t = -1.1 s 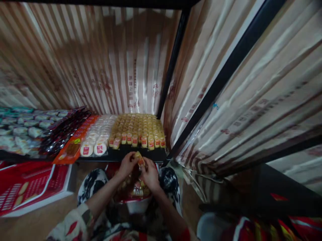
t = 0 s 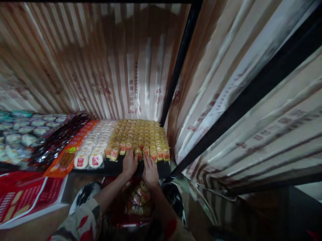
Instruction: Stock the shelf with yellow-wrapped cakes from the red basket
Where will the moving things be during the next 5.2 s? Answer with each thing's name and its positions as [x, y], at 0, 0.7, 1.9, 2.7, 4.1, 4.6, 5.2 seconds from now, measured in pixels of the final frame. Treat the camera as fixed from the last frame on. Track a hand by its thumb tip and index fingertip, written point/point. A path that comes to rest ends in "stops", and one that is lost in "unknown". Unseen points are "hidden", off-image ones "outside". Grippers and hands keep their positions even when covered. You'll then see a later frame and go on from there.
left hand: [136, 154]/[136, 149] [139, 156]/[139, 148] [142, 154]/[142, 150] [136, 175]/[142, 167] unknown

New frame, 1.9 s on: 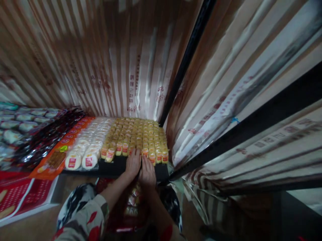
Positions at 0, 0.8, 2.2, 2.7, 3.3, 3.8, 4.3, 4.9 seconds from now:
yellow-wrapped cake: hidden hidden hidden hidden [119, 190] [120, 200] [127, 195] [136, 185]
left hand: [140, 155]/[141, 151] [134, 178]/[140, 169] unknown

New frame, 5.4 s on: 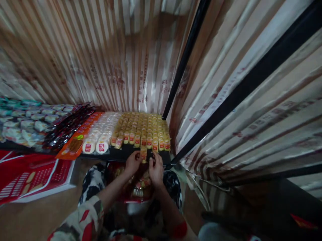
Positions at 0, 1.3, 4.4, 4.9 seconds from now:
yellow-wrapped cake: [143, 155] [150, 148] stops
left hand: [142, 158]/[143, 155] [148, 149]/[147, 147] unknown
right hand: [152, 159]/[152, 151] [156, 158]/[155, 149] [129, 178]/[127, 178] [136, 185]/[131, 178]

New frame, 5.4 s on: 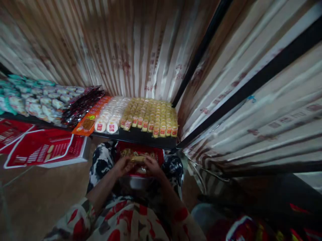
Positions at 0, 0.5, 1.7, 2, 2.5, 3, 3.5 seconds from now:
yellow-wrapped cake: [138, 159] [137, 160] [145, 138] [149, 131] stops
left hand: [131, 159]/[134, 159] [132, 157]/[134, 154] [144, 137]/[144, 132] [148, 131]/[149, 124] [150, 128]/[151, 123] [149, 132]/[148, 130] [149, 132]/[149, 132]
right hand: [143, 159]/[141, 156] [142, 162]/[140, 157] [155, 139]/[154, 133] [157, 138]/[156, 132] stops

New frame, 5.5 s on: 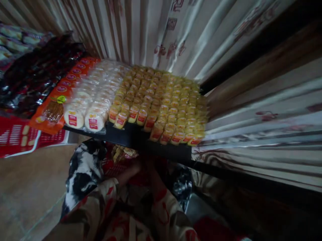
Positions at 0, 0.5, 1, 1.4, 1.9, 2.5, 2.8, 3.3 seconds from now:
yellow-wrapped cake: hidden hidden [139, 161] [136, 162] [133, 148] [146, 130] stops
right hand: [141, 152]/[142, 149] [144, 154]/[141, 154] [144, 161]/[144, 154] [138, 168]/[139, 158] [146, 155]/[147, 143] [155, 150]/[154, 137] stops

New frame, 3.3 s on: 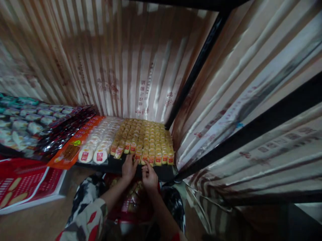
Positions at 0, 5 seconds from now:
left hand: [136, 159]/[135, 155] [120, 192]/[119, 189]

